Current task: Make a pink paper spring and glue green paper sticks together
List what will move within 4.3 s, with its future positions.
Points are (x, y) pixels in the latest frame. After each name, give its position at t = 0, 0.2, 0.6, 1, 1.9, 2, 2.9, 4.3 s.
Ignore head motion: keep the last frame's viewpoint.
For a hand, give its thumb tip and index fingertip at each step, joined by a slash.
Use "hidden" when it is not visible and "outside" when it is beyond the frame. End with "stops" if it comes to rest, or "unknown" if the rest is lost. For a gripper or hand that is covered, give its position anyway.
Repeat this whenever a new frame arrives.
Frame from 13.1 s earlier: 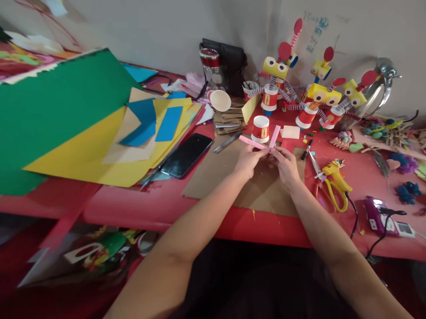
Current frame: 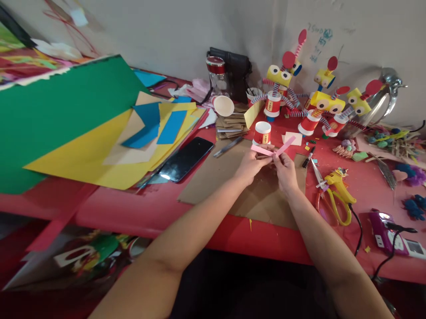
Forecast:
left hand: (275, 158)/(273, 149) (278, 161)/(279, 151) (279, 161)/(280, 154) (279, 159)/(279, 152) (268, 156)/(273, 152) (268, 156)/(273, 149) (270, 158)/(278, 157) (269, 157)/(278, 157)

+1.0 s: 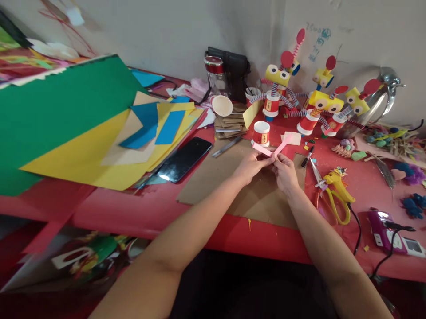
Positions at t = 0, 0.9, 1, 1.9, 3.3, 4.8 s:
left hand: (278, 158)/(278, 151) (267, 156)/(272, 151) (267, 156)/(272, 149) (269, 157)/(277, 157) (268, 157)/(277, 156) (275, 161)/(280, 155)

